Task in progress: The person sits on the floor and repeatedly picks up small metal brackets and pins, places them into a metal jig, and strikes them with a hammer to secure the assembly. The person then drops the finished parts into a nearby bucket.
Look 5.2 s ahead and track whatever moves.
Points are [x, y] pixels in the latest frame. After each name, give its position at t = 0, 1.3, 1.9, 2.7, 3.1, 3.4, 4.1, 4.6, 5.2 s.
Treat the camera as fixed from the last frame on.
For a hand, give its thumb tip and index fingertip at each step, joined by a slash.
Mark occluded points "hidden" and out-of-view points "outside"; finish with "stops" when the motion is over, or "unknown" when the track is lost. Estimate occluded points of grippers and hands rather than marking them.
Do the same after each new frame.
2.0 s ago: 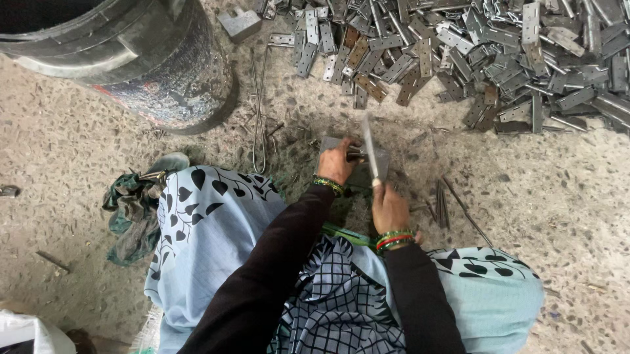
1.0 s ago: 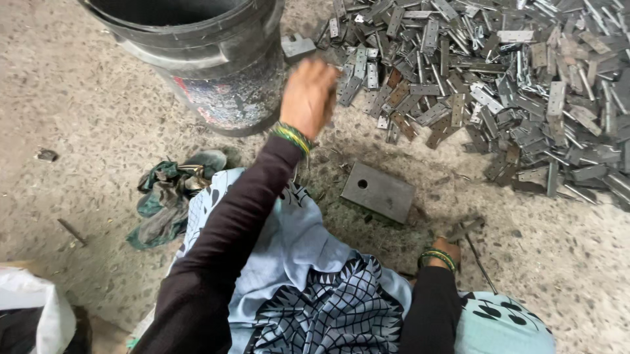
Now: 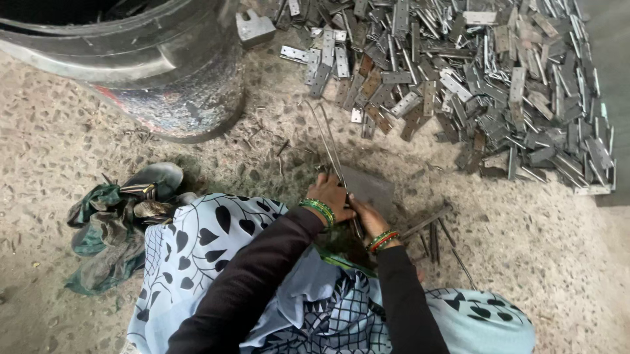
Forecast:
long bent wire hook: [333, 159] [407, 144] [393, 101] [335, 92] [397, 167] [406, 176] [420, 121] [424, 199] [470, 193]
left hand: [353, 211]/[338, 195] [348, 168]/[341, 154] [343, 171]/[338, 158] [341, 171]/[329, 152] [339, 173]/[323, 152] [340, 173]/[326, 155] [343, 178]/[333, 161] [344, 186]/[340, 166] [373, 338]/[398, 326]
right hand: [355, 191]/[344, 198] [404, 198]/[415, 180] [397, 141]/[401, 130] [352, 116]/[352, 105] [420, 202]/[423, 192] [425, 212]/[427, 199] [423, 147]/[424, 146] [422, 234]/[428, 224] [440, 218]/[452, 213]

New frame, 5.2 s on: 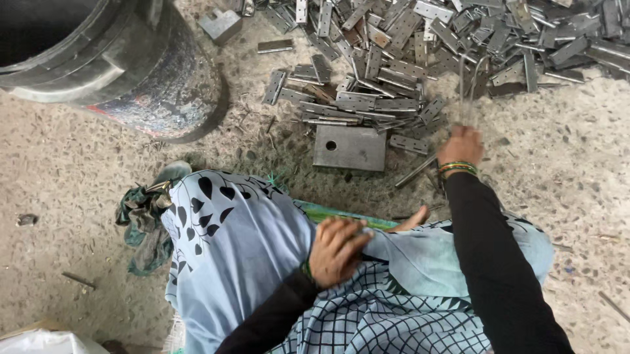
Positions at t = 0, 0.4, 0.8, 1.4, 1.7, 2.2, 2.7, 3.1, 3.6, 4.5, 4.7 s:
stack of steel hinges: hidden hidden [418, 109] [341, 156] [347, 151] [347, 145] [325, 140] [321, 134] [315, 136] [314, 127] [313, 125]
steel hinge: hidden hidden hidden hidden hidden hidden [354, 98] [326, 100] [350, 142] hidden hidden
steel hinge: hidden hidden hidden hidden hidden hidden hidden hidden hidden [352, 97] [368, 85]
left hand: [357, 248]/[370, 228] [335, 228]/[342, 204] [312, 137]/[312, 129] [343, 156]/[343, 158] [344, 151]/[343, 153] [335, 142]/[344, 141] [320, 126]/[325, 132] [306, 119]/[312, 132] [316, 125]/[319, 126] [323, 120]/[325, 123] [324, 117]/[323, 123]
right hand: [447, 148]/[460, 140] [411, 155]/[422, 134] [414, 125]/[432, 101] [346, 168]/[348, 148] [346, 156]/[355, 155] [359, 139]/[355, 145] [357, 102]/[359, 94] [325, 102]/[326, 91] [361, 147]/[356, 122] [352, 102]/[359, 96] [375, 84]/[377, 77]

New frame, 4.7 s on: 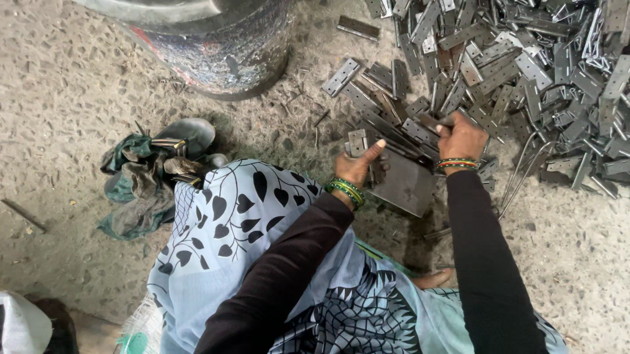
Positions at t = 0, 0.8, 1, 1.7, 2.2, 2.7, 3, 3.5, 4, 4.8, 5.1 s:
stack of steel hinges: [361, 148] [362, 156] [367, 156] [379, 166] [371, 156] [371, 154] [367, 153] [369, 152] [367, 150] [367, 154] [375, 152]
steel hinge: [433, 124] [406, 182] [414, 185] [411, 182] hidden hidden hidden hidden hidden hidden hidden
steel hinge: hidden hidden hidden [462, 159] [457, 155] [507, 162] [409, 180] [387, 182] hidden hidden hidden
steel hinge: hidden hidden hidden hidden hidden hidden hidden hidden [443, 165] [418, 189] [403, 168]
left hand: [380, 146]/[372, 148] [379, 160]/[361, 158] [385, 162]/[356, 158] [396, 176]/[367, 164] [387, 163]/[382, 156] [392, 159]/[380, 156] [387, 162]/[376, 154] [387, 157]/[373, 153] [388, 155]/[383, 152] [387, 157]/[379, 155] [392, 158]/[377, 147]
right hand: [442, 126]/[448, 120] [408, 194]/[424, 185] [411, 191]/[426, 193] [426, 187]/[425, 183] [437, 159]/[447, 150] [493, 182]/[515, 158] [411, 194]/[427, 176] [390, 189]/[394, 178] [448, 170]/[459, 160] [421, 190]/[436, 182] [411, 177]/[414, 169]

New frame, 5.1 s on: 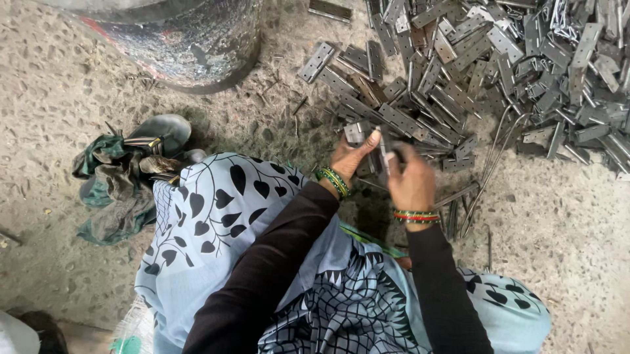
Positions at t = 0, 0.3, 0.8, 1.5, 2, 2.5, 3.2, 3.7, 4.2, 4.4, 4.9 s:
steel hinge: hidden [427, 113] [470, 107] [396, 177] [388, 162] hidden hidden hidden hidden hidden hidden
steel hinge: hidden hidden hidden hidden hidden hidden hidden [418, 123] [459, 101] [473, 143] [414, 163]
left hand: [376, 142]/[361, 133] [364, 141]/[361, 135] [368, 139]/[365, 134] [376, 153]/[368, 149] [376, 156]/[372, 148] [366, 140]/[362, 138] [351, 123]/[362, 129] [357, 125]/[348, 117] [360, 122]/[352, 113] [358, 121]/[355, 116] [369, 132]/[365, 131]
right hand: [394, 161]/[397, 152] [419, 121]/[427, 112] [477, 118]/[459, 120] [410, 180]/[409, 181] [396, 168]/[397, 164] [372, 169]/[376, 150] [424, 108]/[419, 100] [404, 135]/[416, 121] [459, 118]/[469, 111] [457, 161]/[474, 135] [409, 170]/[421, 165]

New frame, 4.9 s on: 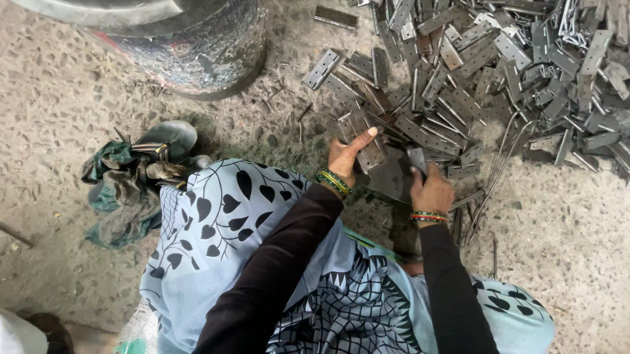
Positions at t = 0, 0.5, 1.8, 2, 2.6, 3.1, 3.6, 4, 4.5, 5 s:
small metal hammer: [465, 201] [465, 201] [403, 184] [441, 170] [499, 174] [419, 181] [419, 178] [441, 178] [443, 190] [443, 190]
stack of steel hinges: [360, 140] [376, 154] [402, 175] [398, 179] [405, 176] [399, 175] [397, 176] [398, 167] [318, 39] hidden
left hand: [371, 134]/[367, 133] [388, 159]/[381, 138] [402, 194]/[410, 165] [402, 194]/[409, 164] [404, 194]/[412, 166] [402, 194]/[411, 166] [399, 191]/[406, 164] [400, 185]/[403, 157] [322, 56]/outside [373, 64]/[358, 1]
right hand: [412, 170]/[424, 164] [395, 160]/[398, 134] [406, 205]/[414, 184] [441, 213]/[453, 188] [462, 215]/[479, 197] [436, 208]/[441, 189] [421, 205]/[429, 186] [432, 206]/[433, 205] [438, 201]/[461, 206] [384, 164]/[395, 154]

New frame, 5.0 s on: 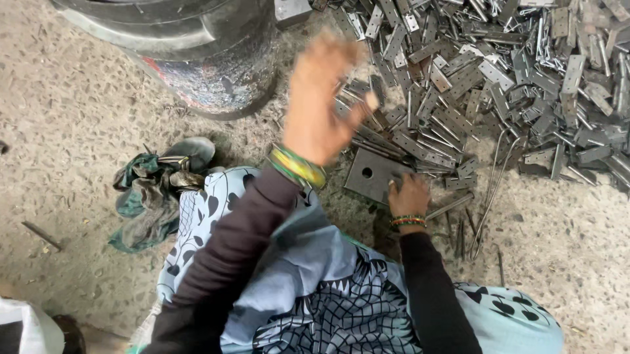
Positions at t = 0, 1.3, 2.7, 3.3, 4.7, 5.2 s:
few stacked steel hinges: hidden [363, 161] [342, 156] [340, 140] [350, 145] [359, 140]
left hand: [374, 87]/[362, 45] [375, 162]/[367, 157] [343, 146]/[346, 155] [353, 135]/[358, 133] [359, 132]/[357, 140] [365, 148]/[368, 149]
right hand: [392, 185]/[401, 176] [390, 187]/[403, 174] [391, 197]/[398, 177] [379, 138]/[386, 131] [395, 150]/[401, 145] [431, 156]/[445, 148]

